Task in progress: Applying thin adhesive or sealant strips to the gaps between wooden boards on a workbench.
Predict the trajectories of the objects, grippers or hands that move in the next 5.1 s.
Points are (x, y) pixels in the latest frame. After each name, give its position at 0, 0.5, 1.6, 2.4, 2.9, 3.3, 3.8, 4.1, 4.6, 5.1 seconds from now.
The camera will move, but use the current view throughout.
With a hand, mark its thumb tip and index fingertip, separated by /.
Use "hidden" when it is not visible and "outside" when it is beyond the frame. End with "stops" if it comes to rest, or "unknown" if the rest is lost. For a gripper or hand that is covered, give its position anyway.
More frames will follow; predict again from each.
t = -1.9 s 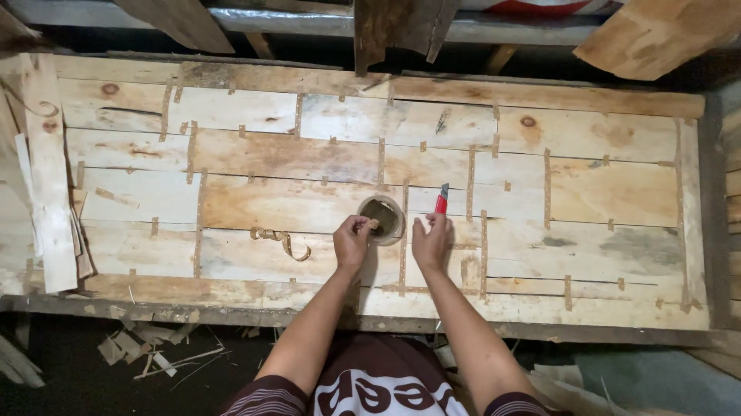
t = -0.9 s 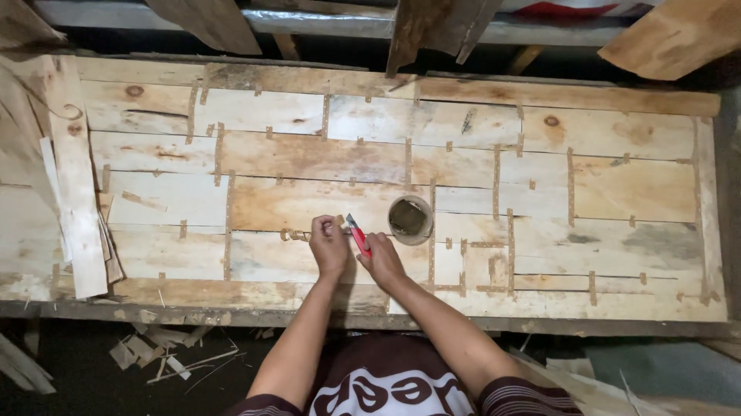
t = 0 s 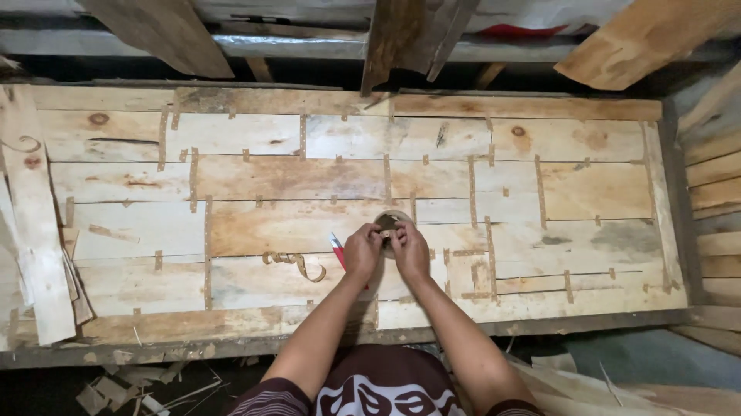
short brown tape piece: (387, 233) (391, 229) (392, 226) (388, 231) (387, 233) (389, 229) (445, 234) (452, 236) (454, 237) (449, 231)
left hand: (378, 233)/(378, 227) (384, 231)/(381, 231) (382, 229)/(376, 222) (373, 236)/(373, 225) (372, 236)/(371, 227) (379, 231)/(374, 226) (437, 235)/(432, 237) stops
right hand: (392, 233)/(396, 227) (397, 229)/(400, 225) (388, 230)/(408, 215) (389, 230)/(406, 222) (394, 228)/(403, 224) (400, 224)/(406, 218) (450, 229)/(450, 228) (458, 232)/(456, 234) (467, 224)/(463, 225) (456, 230)/(458, 230)

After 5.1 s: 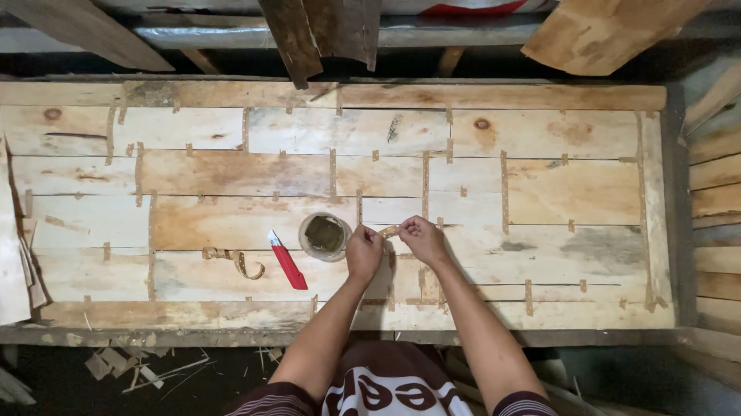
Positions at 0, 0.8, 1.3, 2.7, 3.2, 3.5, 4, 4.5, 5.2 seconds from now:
short brown tape piece: (389, 231) (388, 234) (390, 230) (388, 206) stops
left hand: (376, 233)/(374, 236) (373, 233)/(371, 236) (380, 237)/(376, 239) (390, 217)/(391, 220) (390, 215)/(391, 220) stops
right hand: (397, 230)/(402, 230) (398, 231)/(401, 230) (402, 224)/(402, 221) (389, 189)/(392, 189) (388, 190)/(392, 189) (387, 191)/(392, 186) (386, 198)/(393, 182) (386, 204)/(392, 181) (385, 202)/(391, 176)

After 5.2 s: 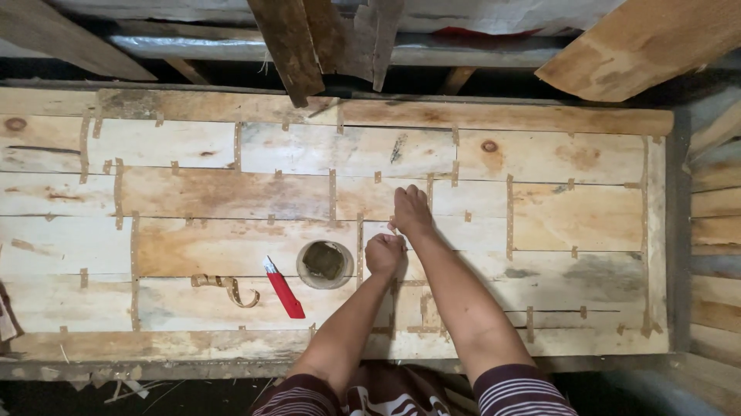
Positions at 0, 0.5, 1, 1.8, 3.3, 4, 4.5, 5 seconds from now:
short brown tape piece: (394, 229) (404, 235) (395, 221) (395, 221) (399, 240) (405, 228) (414, 180) (414, 142)
left hand: (397, 236)/(399, 245) (408, 246)/(403, 247) (392, 232)/(390, 227) (389, 231)/(386, 222) (394, 247)/(391, 247) (385, 231)/(387, 230) (396, 192)/(390, 174) (403, 145)/(398, 115)
right hand: (393, 226)/(400, 199) (394, 226)/(402, 203) (396, 209)/(404, 199) (393, 213)/(405, 195) (401, 239)/(398, 233) (409, 226)/(409, 226) (421, 180)/(422, 179) (422, 144)/(425, 141)

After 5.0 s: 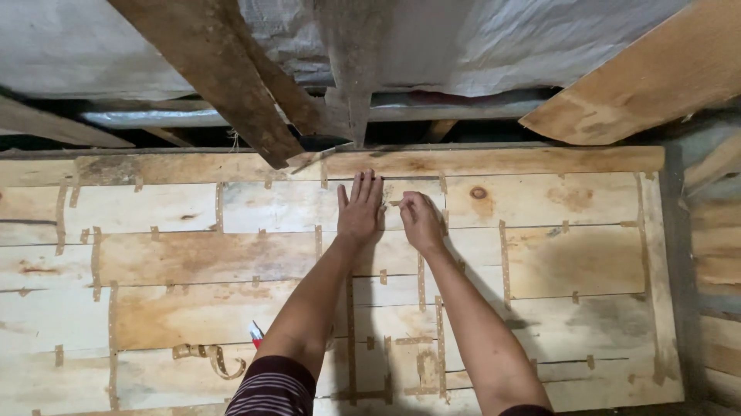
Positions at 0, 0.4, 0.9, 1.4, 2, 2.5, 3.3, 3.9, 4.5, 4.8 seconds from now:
short brown tape piece: (395, 203) (395, 208) (394, 208) (393, 190) (378, 181) stops
left hand: (384, 206)/(378, 177) (386, 206)/(380, 177) (386, 207)/(380, 177) (385, 207)/(378, 177) (378, 211)/(372, 181) (380, 211)/(379, 188) stops
right hand: (403, 206)/(405, 202) (401, 215)/(404, 211) (402, 216)/(405, 212) (401, 195)/(406, 192) (388, 183)/(388, 183) (385, 181)/(387, 180) (380, 184)/(391, 176) (375, 181)/(394, 178) (376, 184)/(394, 179) (379, 189)/(394, 176)

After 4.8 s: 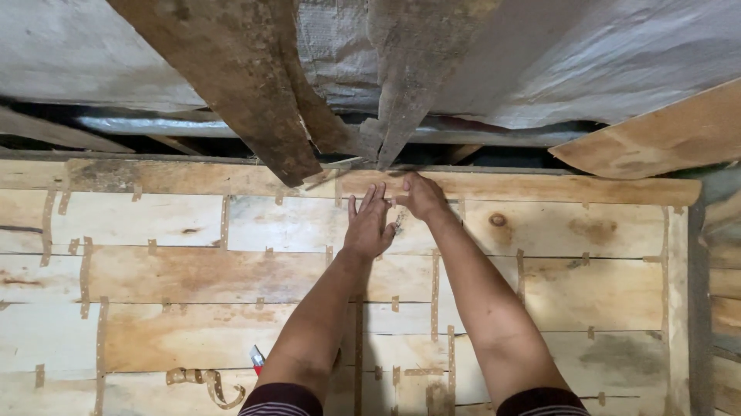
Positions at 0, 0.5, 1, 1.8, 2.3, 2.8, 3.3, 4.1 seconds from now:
left hand: (392, 226)/(390, 204) (392, 226)/(387, 199) (392, 227)/(387, 199) (393, 227)/(388, 198) (394, 227)/(384, 188) (393, 223)/(384, 183) (387, 250)/(382, 222) (306, 364)/(305, 357)
right hand: (393, 202)/(410, 189) (390, 206)/(409, 191) (391, 202)/(410, 191) (391, 206)/(409, 187) (394, 193)/(408, 188) (399, 213)/(406, 194) (405, 232)/(404, 212) (355, 367)/(356, 350)

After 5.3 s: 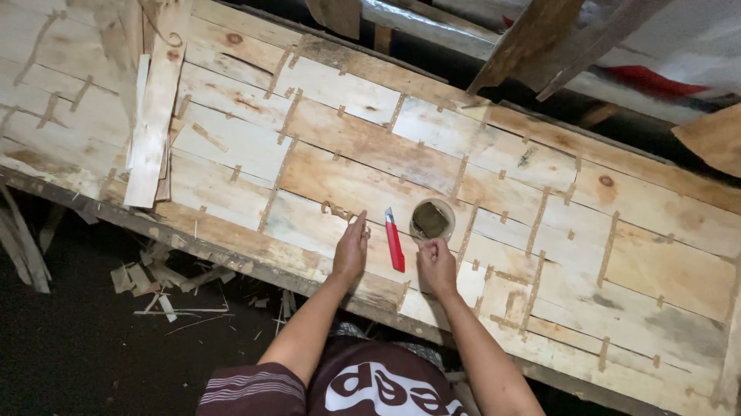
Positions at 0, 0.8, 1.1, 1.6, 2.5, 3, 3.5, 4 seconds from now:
long curled brown tape strip: (338, 211) (383, 230) (382, 230) (378, 233) (368, 241) (364, 246) stops
left hand: (364, 235)/(365, 210) (403, 261)/(412, 238) (405, 265)/(415, 240) (414, 264)/(413, 263) (406, 258)/(403, 256) (407, 258)/(405, 257) (402, 255)/(403, 254) (402, 251)/(404, 246)
right hand: (421, 247)/(429, 247) (408, 258)/(408, 253) (405, 264)/(411, 257) (421, 260)/(427, 258) (417, 257)/(425, 248) (414, 260)/(417, 260) (409, 254)/(410, 254) (412, 256)/(414, 261)

